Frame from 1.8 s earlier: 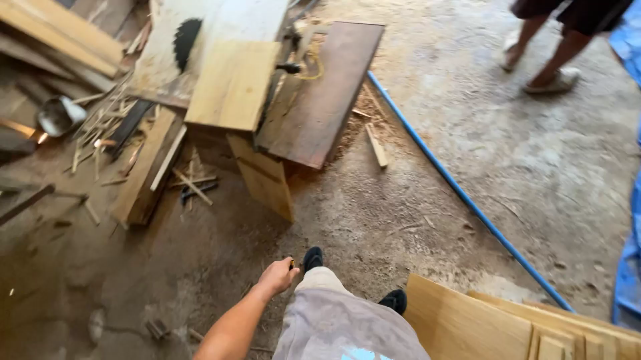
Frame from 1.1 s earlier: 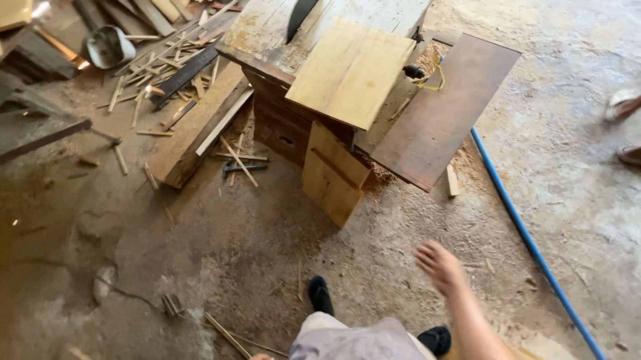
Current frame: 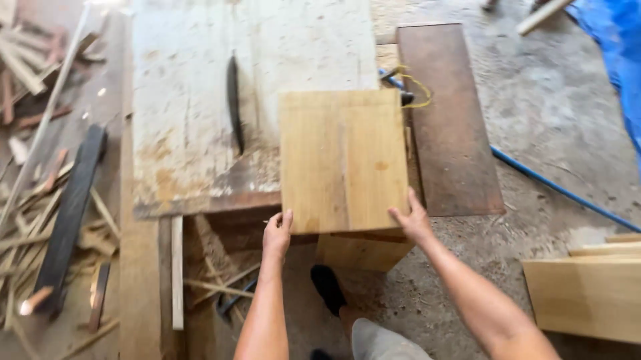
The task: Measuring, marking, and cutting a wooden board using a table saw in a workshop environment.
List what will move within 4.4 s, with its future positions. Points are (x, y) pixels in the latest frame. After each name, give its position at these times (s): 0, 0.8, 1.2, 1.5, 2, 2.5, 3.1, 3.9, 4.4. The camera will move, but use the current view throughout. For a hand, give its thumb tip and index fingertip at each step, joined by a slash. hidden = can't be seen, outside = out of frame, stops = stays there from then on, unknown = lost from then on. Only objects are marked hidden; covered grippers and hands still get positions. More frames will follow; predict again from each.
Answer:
square light wooden board: (344, 160) (314, 180) (318, 174) (318, 171) (316, 171) (316, 170) (317, 168) (315, 163) (312, 158)
dark pencil: (270, 221) (260, 251) (259, 240) (260, 239) (258, 238) (258, 239) (257, 236) (256, 229) (254, 225)
left hand: (290, 217)/(279, 217) (283, 252)/(259, 231) (289, 255)/(262, 228) (291, 253)/(263, 226) (288, 251)/(261, 225) (289, 252)/(262, 226) (288, 249)/(261, 223) (285, 242)/(260, 216) (287, 238)/(261, 213)
right hand: (389, 208)/(412, 185) (356, 256)/(373, 208) (357, 249)/(370, 203) (357, 247)/(370, 201) (357, 247)/(369, 201) (357, 246)/(370, 200) (356, 244)/(368, 199) (352, 238)/(367, 195) (352, 229)/(367, 187)

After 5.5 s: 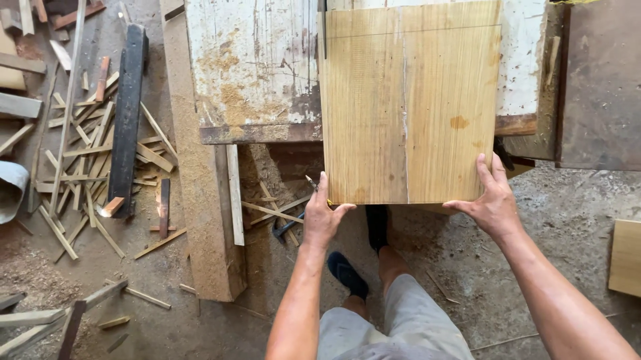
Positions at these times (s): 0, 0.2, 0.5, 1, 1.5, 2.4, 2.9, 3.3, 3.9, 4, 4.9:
square light wooden board: (410, 105) (406, 100) (402, 94) (400, 83) (404, 72) (399, 54) (407, 46) (404, 39) (406, 30) (407, 24) (406, 32)
dark pencil: (314, 186) (312, 182) (312, 176) (311, 165) (309, 155) (309, 152) (311, 135) (308, 126) (308, 118) (308, 113) (298, 248)
left hand: (356, 208)/(323, 170) (354, 203)/(321, 166) (351, 195)/(319, 159) (352, 184)/(321, 148) (351, 175)/(317, 139) (330, 161)/(320, 139) (334, 148)/(325, 127) (332, 142)/(323, 121) (332, 130)/(322, 109) (332, 128)/(323, 107) (324, 258)/(315, 249)
right hand: (444, 207)/(479, 153) (443, 202)/(479, 147) (444, 192)/(481, 138) (444, 183)/(481, 127) (439, 171)/(476, 114) (378, 163)/(372, 122) (372, 155)/(376, 108) (372, 145)/(373, 101) (360, 130)/(363, 91) (360, 133)/(362, 92) (365, 116)/(363, 80)

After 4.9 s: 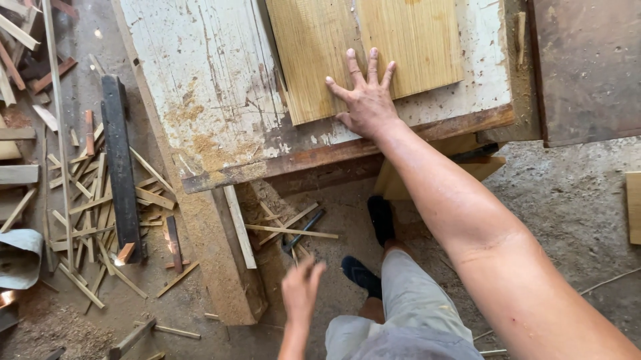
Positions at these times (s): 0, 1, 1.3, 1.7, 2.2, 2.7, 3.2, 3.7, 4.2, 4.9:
square light wooden board: (361, 24) (354, 21) (353, 13) outside (411, 83) (421, 156) (404, 179) (405, 167) (388, 163) (384, 158)
dark pencil: (295, 260) (308, 318) (310, 313) (312, 274) (315, 223) (314, 236) (313, 249) (312, 262) (303, 268) (300, 260)
left hand: (323, 265)/(313, 258) (335, 320)/(322, 316) (338, 316)/(324, 310) unknown
right hand: (337, 118)/(326, 81) (327, 101)/(317, 64) (326, 96)/(315, 59) (334, 66)/(326, 21) (391, 195)/(391, 156) (467, 238)/(483, 226) (493, 220)/(509, 197) (476, 244)/(488, 189) (465, 239)/(474, 189) (461, 235)/(468, 186)

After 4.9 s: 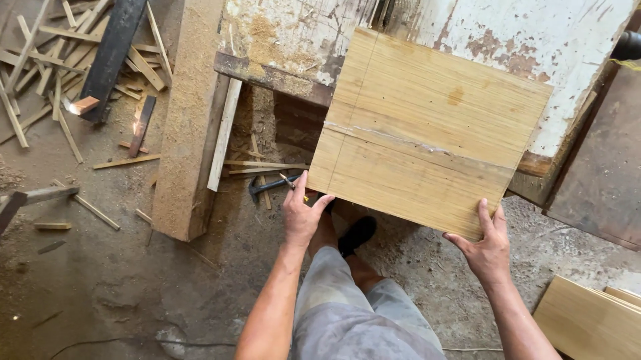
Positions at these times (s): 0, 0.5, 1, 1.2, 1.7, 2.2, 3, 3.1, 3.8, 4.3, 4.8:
dark pencil: (291, 185) (292, 183) (293, 181) (292, 180) (290, 176) (284, 182) (285, 174) (284, 174) (378, 199) (390, 185) (387, 189)
left hand: (333, 197)/(305, 171) (329, 196)/(307, 171) (330, 194)/(308, 170) (329, 193)/(307, 168) (327, 190)/(306, 164) (325, 194)/(300, 168) (325, 189)/(301, 163) (325, 189)/(301, 163) (381, 206)/(392, 185) (387, 187)/(404, 171) (385, 192)/(402, 176)

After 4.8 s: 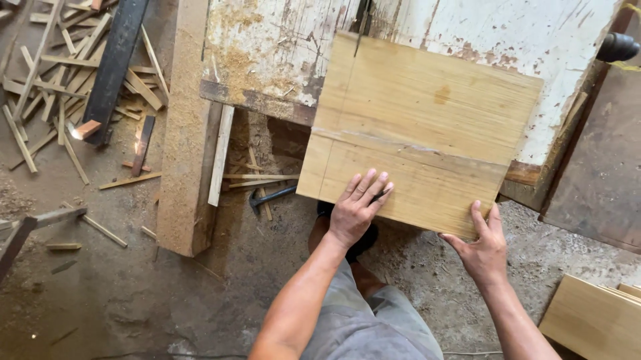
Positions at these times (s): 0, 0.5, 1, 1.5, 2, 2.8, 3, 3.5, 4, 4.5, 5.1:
square light wooden board: (418, 135) (420, 126) (421, 121) (421, 113) (425, 103) (427, 92) (429, 88) (434, 63) (438, 41) (444, 27) (447, 25)
dark pencil: (379, 196) (380, 189) (381, 183) (381, 173) (384, 169) (389, 158) (390, 153) (396, 128) (404, 107) (407, 94) (406, 87)
left hand: (377, 199)/(392, 183) (378, 193)/(393, 178) (377, 186)/(394, 171) (375, 177)/(395, 163) (378, 174)/(398, 159) (398, 184)/(402, 151) (398, 181)/(403, 148) (407, 157)/(408, 124) (414, 139)/(416, 103) (412, 131)/(420, 91) (412, 122)/(422, 81)
right hand: (443, 235)/(475, 199) (443, 231)/(475, 195) (446, 224)/(477, 190) (446, 218)/(478, 186) (448, 212)/(482, 181) (451, 202)/(486, 171) (452, 198)/(486, 167) (458, 174)/(493, 143) (466, 156)/(501, 122) (470, 145)/(505, 111) (472, 139)/(506, 106)

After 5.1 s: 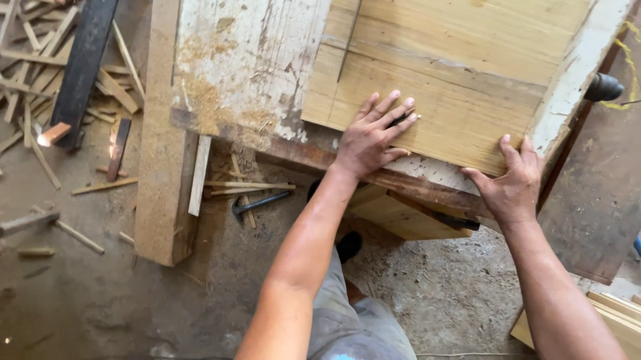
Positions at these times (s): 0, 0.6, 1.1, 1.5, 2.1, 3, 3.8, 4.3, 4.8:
square light wooden board: (447, 55) (456, 38) (461, 25) (486, 10) (497, 106) (540, 200) (425, 164) (423, 139) (441, 100)
dark pencil: (401, 119) (409, 113) (414, 91) (427, 66) (437, 167) (539, 284) (372, 221) (370, 204) (383, 168)
left hand: (405, 155)/(417, 115) (409, 149)/(424, 108) (417, 134)/(432, 89) (429, 106)/(445, 61) (435, 200)/(454, 165) (515, 291)/(507, 284) (374, 240)/(383, 213) (381, 232)/(383, 197) (395, 202)/(396, 162)
right hand: (465, 174)/(503, 144) (469, 165)/(512, 136) (476, 148)/(518, 117) (489, 124)/(535, 94) (517, 197)/(536, 196) outside/(634, 264) (433, 263)/(476, 216) (438, 246)/(473, 196) (450, 217)/(490, 165)

